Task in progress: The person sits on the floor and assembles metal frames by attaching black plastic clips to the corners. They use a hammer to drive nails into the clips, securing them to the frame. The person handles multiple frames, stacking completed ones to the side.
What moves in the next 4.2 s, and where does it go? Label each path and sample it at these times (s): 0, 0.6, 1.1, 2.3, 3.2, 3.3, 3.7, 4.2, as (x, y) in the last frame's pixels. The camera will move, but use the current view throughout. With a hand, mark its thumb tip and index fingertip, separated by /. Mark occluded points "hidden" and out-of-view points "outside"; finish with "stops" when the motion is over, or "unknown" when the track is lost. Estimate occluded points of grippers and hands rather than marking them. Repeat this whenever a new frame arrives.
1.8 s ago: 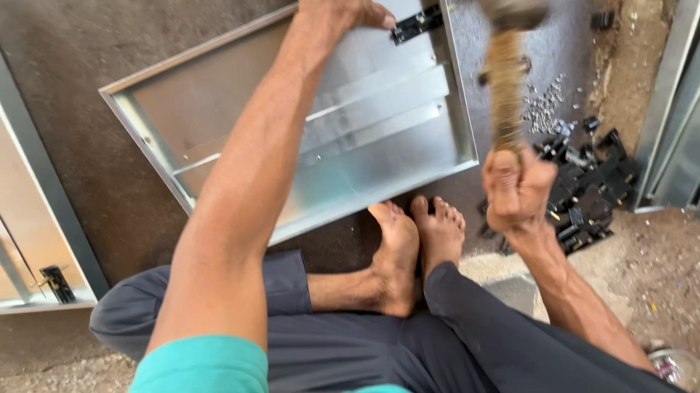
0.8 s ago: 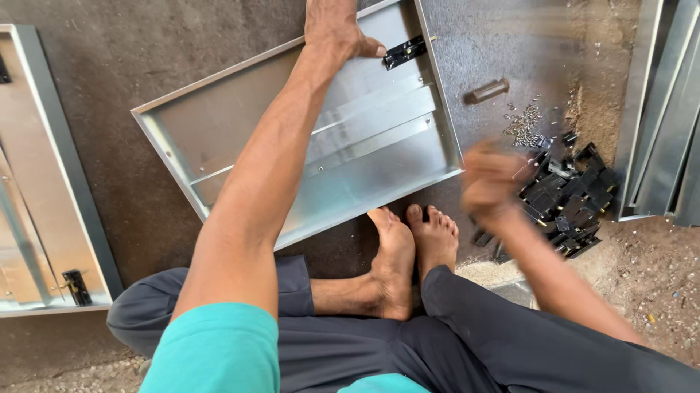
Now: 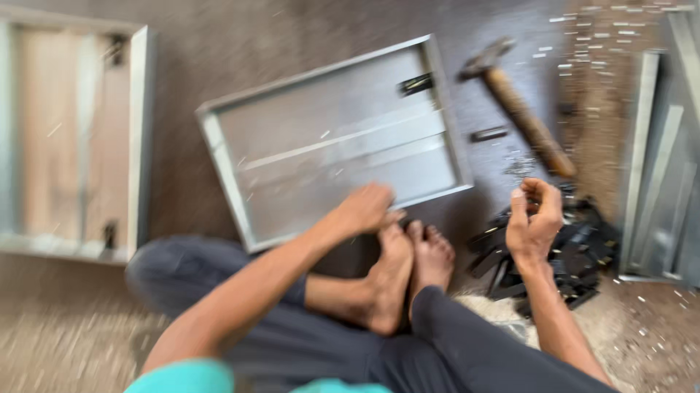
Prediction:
rectangular sheet-metal frame: (334, 142) (285, 132) (285, 131) (285, 123) (285, 123) (285, 123) (293, 123) (311, 113)
black latch clip with brass pin: hidden hidden hidden (389, 148) (399, 137) (400, 137) (401, 139) (425, 130)
left hand: (407, 216)/(385, 205) (270, 197)/(264, 160) (366, 193)/(369, 184) (370, 162)/(373, 138) (378, 156)/(378, 142) (378, 157)/(376, 142) (381, 156)/(379, 146) (402, 150)/(400, 138)
right hand: (516, 185)/(525, 176) (402, 186)/(400, 174) (504, 229)/(487, 216) (526, 174)/(524, 172) (420, 144)/(421, 141) (421, 139)/(420, 136) (399, 162)/(411, 166) (469, 144)/(479, 139)

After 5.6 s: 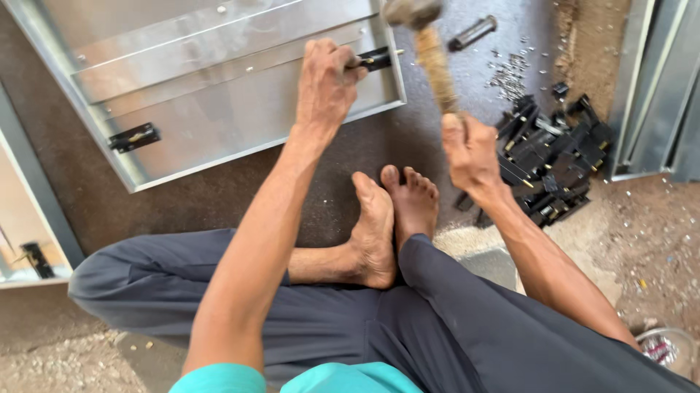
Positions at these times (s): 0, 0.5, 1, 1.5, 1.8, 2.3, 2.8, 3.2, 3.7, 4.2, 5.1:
wooden-handled hammer: (434, 68) (556, 80) (519, 87) (589, 77) (451, 69) (482, 119) (494, 149) (471, 110) (473, 74) (472, 120) (497, 148)
black latch clip with brass pin: (374, 59) (388, 39) stops
thick dark steel punch: (471, 33) (471, 33) (471, 33) (471, 33) (471, 33) (471, 33) outside (383, 38) (380, 33) (380, 50) (378, 148)
thin silver steel punch: hidden (521, 132) (366, 15) (381, 33) (373, 35) (409, 65) (466, 156) stops
left hand: (361, 62)/(350, 59) (474, 201)/(476, 199) (380, 47)/(385, 32) (372, 44)/(381, 24) (363, 45)/(376, 32) (401, 60)/(403, 17) (399, 22)/outside (374, 45)/(379, 20) (383, 43)/(383, 17) (373, 58)/(384, 32) (360, 71)/(349, 47)
right hand: (449, 115)/(452, 136) (550, 127)/(536, 151) (523, 140)/(513, 162) (558, 146)/(522, 153) (473, 125)/(479, 148) (495, 159)/(499, 178) (503, 184)/(507, 208) (489, 156)/(486, 181) (465, 139)/(469, 160) (486, 164)/(498, 179) (529, 73)/(536, 73)

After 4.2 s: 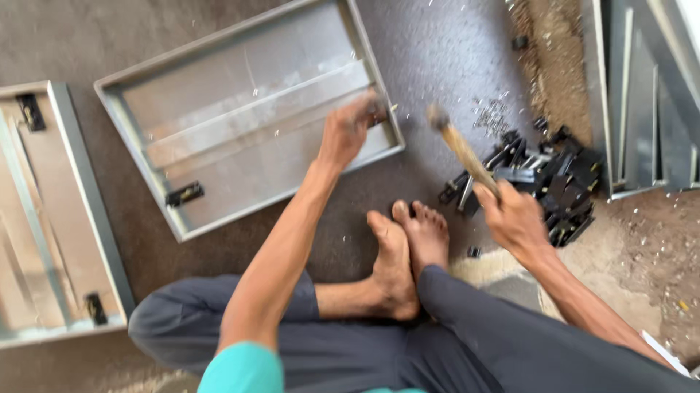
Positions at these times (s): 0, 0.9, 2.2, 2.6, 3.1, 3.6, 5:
wooden-handled hammer: (466, 156) (495, 178) (502, 181) (491, 163) (425, 135) (435, 128) (602, 103)
thick dark steel punch: (374, 109) (389, 190) stops
left hand: (370, 116)/(376, 96) (360, 127)/(349, 110) (365, 150)/(353, 141) (363, 152)/(355, 148) (365, 151)/(356, 148) (366, 151)/(359, 146) (364, 85)/(348, 73)
right hand: (484, 191)/(499, 205) (508, 111)/(515, 110) (456, 164)/(465, 148) (509, 191)/(525, 183) (446, 171)/(455, 186) (450, 168)/(457, 188) (513, 162)/(491, 164)

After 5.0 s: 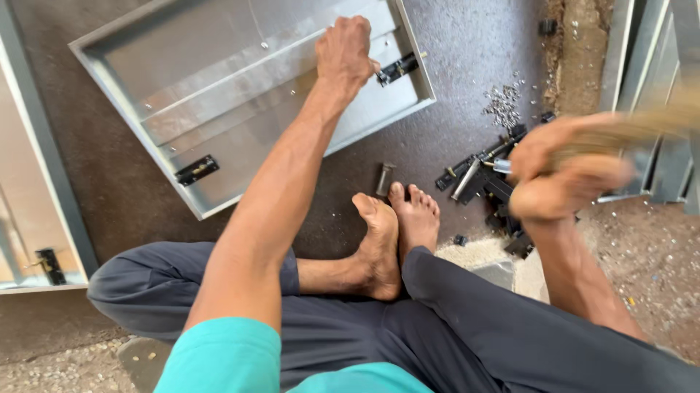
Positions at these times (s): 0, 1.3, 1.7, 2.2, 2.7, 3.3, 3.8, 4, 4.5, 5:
wooden-handled hammer: (629, 131) (457, 179) stops
rectangular sheet-metal frame: (257, 76) (85, 163) outside outside stops
rectangular sheet-metal frame: hidden outside outside outside outside outside (246, 83) stops
black latch clip with brass pin: (397, 69) (275, 169) (63, 206) outside stops
black latch clip with brass pin: hidden hidden hidden hidden hidden hidden (277, 155) (265, 158) (354, 106) (333, 117)
short steel cylinder block: hidden hidden hidden (309, 180) (330, 194) hidden hidden hidden hidden hidden
left hand: (373, 63)/(359, 46) (162, 193)/(161, 193) outside (44, 217)/(40, 220) (135, 149)/(130, 139) (373, 98)/(358, 69) (299, 152)/(282, 150) (291, 158)/(277, 148) (355, 132)/(357, 106) (320, 131)/(320, 116)
right hand: (527, 176)/(501, 173) (278, 208)/(265, 197) (262, 213)/(251, 201) (349, 160)/(350, 141) outside (381, 164)/(378, 139) (489, 154)/(473, 142) (493, 157)/(476, 153) (410, 191)/(409, 176) (457, 129)/(479, 111)

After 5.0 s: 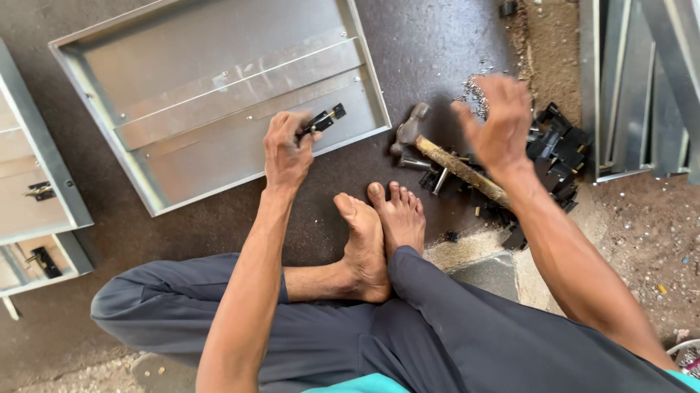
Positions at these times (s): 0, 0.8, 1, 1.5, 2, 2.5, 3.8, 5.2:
wooden-handled hammer: (457, 167) (457, 167) (457, 167) (457, 167) (457, 167) (457, 167) (419, 63) (487, 83)
rectangular sheet-metal frame: (224, 93) (224, 93) (224, 93) (224, 93) (224, 93) (213, 77) (234, 90) (234, 90)
black latch clip with brass pin: (325, 119) (325, 126) (316, 139) (331, 48) (332, 12) (332, 5) (348, 22) (356, 2)
thin silver steel punch: (440, 181) (440, 181) (440, 181) (440, 181) (440, 181) (440, 181) (440, 181) (346, 0)
left hand: (314, 133)/(312, 119) (315, 142)/(309, 129) (305, 155)/(300, 145) (308, 79)/(310, 68) (323, 42)/(319, 27) (326, 45)/(317, 27) (345, 42)/(332, 37) (355, 20)/outside
right hand: (448, 114)/(467, 93) (474, 97)/(487, 85) (491, 94)/(496, 91) (406, 82)/(409, 77) (372, 43)/(369, 39) (347, 49)/(365, 46) (437, 113)/(447, 127) (493, 131)/(488, 158)

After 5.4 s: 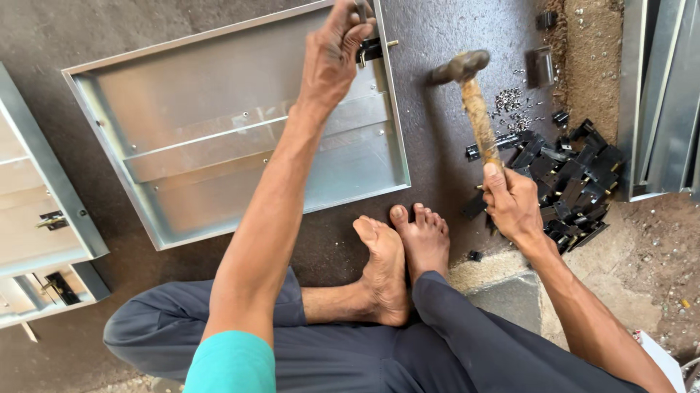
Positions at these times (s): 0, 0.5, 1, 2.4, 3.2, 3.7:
wooden-handled hammer: (478, 120) (540, 83) (498, 139) (684, 95) (462, 137) (486, 193)
thick dark steel punch: (541, 68) (541, 68) (541, 68) (375, 23) (361, 28) (423, 139)
thin silver steel punch: (360, 13) (376, 16) (398, 24) (448, 171) stops
left hand: (368, 25)/(365, 3) (372, 36)/(372, 8) (389, 47)/(389, 25) (374, 32)/(373, 14) (363, 44)/(367, 24) (331, 79)/(320, 61)
right hand: (491, 166)/(488, 191) (502, 124)/(502, 142) (506, 184)/(509, 200) (579, 121)/(544, 128) (473, 179)/(485, 184) (519, 127)/(531, 115)

